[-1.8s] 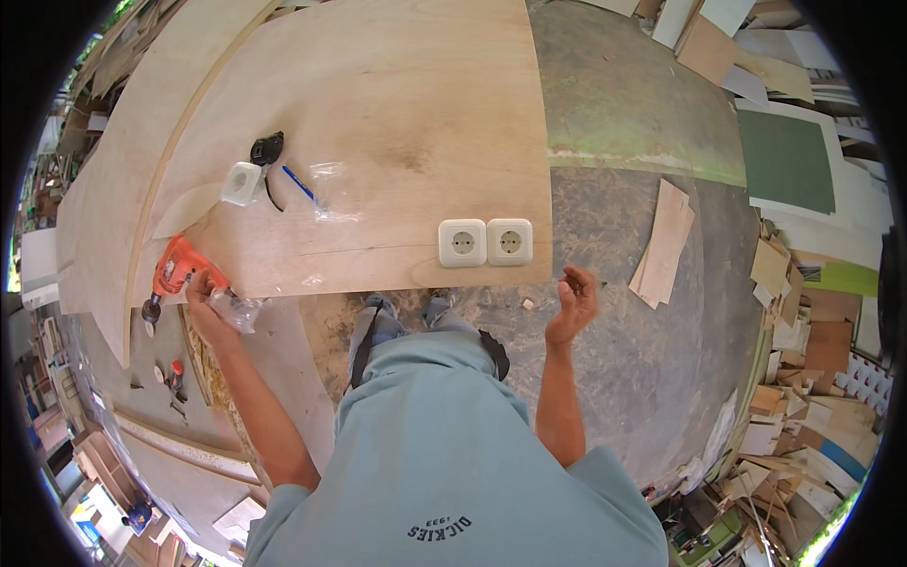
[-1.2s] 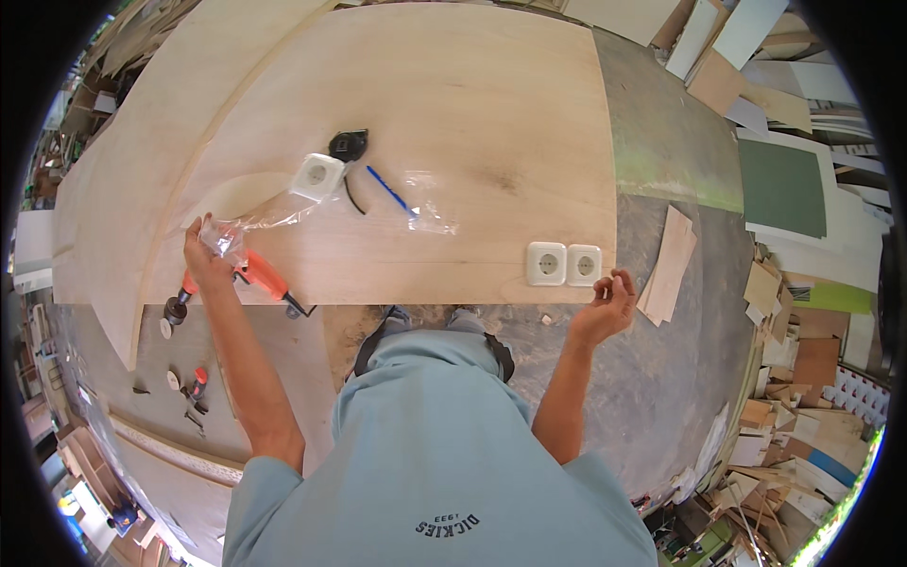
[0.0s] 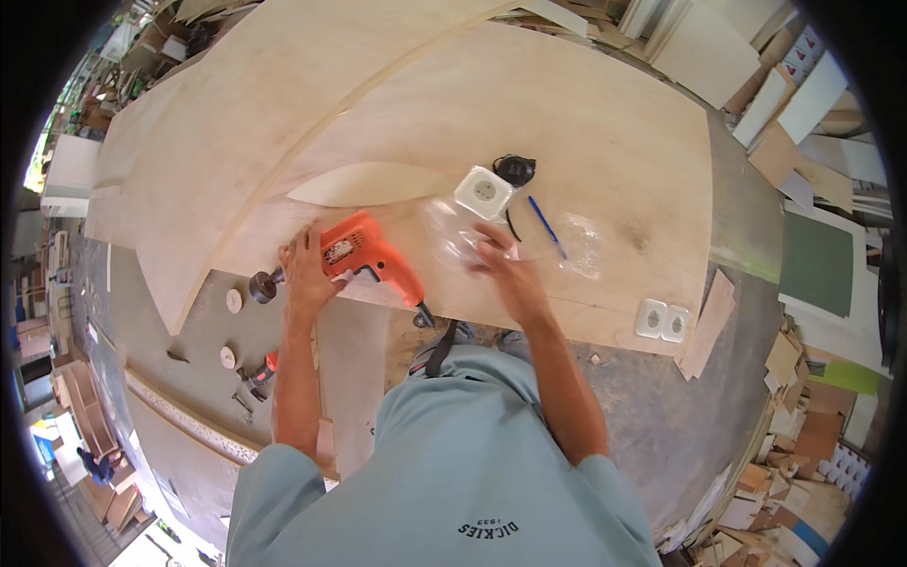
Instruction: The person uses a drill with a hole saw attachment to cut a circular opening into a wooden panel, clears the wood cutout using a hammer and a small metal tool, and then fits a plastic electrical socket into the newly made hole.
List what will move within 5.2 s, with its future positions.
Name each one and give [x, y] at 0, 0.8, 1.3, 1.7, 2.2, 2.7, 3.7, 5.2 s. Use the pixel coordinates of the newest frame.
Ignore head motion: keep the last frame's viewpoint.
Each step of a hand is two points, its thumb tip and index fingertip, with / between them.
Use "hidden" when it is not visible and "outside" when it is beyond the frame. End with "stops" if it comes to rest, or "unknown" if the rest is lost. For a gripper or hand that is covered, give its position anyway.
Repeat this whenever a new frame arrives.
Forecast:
orange electric drill with hole saw: [351, 248] [502, 293] [682, 416] [685, 445] [685, 429] [668, 415] [671, 433] [672, 428]
clear plastic wrapper: [456, 234] [391, 183] stops
left hand: [339, 278]/[318, 222] [516, 309]/[540, 278] [701, 366]/[690, 376] [701, 398]/[690, 406] [667, 396]/[670, 393] [644, 372]/[631, 368] [651, 386]/[644, 373] [653, 374]/[643, 373]
right hand: [486, 248]/[475, 231] [526, 334]/[518, 282] [619, 429]/[637, 397] [627, 452]/[662, 428] [655, 469]/[676, 440] [654, 466]/[668, 448] [643, 434]/[667, 415] [644, 434]/[667, 414]

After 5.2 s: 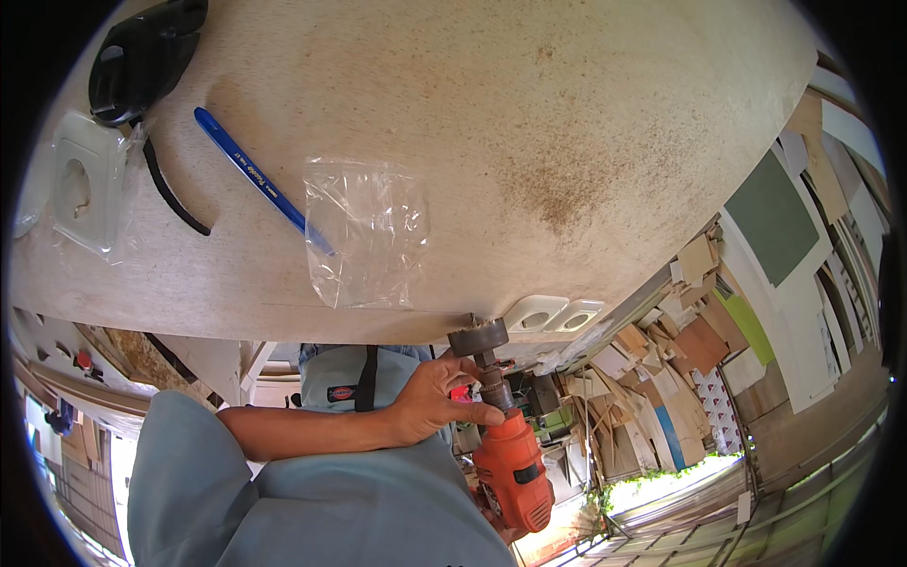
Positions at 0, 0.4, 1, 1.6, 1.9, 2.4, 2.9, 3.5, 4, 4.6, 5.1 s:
left hand: [499, 419]/[497, 377] [498, 419]/[497, 374] [491, 421]/[497, 375] [489, 420]/[495, 372] [478, 418]/[486, 367] [272, 303]/[322, 270] [275, 300]/[323, 262] [277, 297]/[323, 259] unknown
right hand: [472, 453]/[517, 420] [471, 462]/[517, 430] [465, 498]/[517, 473] [470, 501]/[522, 480] [473, 511]/[525, 484] [477, 530]/[544, 491] [470, 534]/[557, 488] [468, 527]/[553, 484] [469, 528]/[553, 482] [464, 519]/[545, 473] [466, 519]/[537, 472]

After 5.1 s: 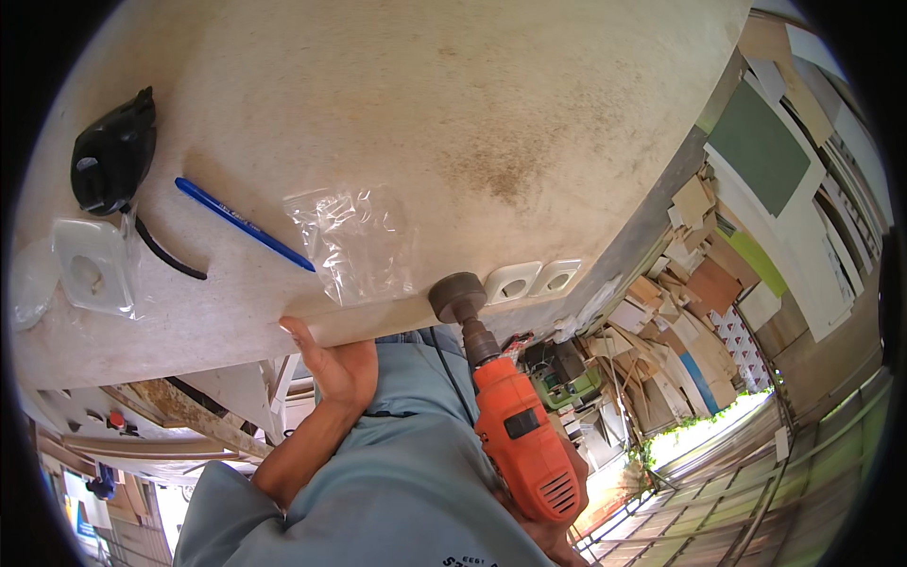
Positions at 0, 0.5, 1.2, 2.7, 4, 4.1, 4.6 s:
right hand: [489, 495]/[549, 441] [493, 491]/[538, 439] [489, 489]/[556, 432] [492, 482]/[554, 421] [503, 476]/[566, 415] stops

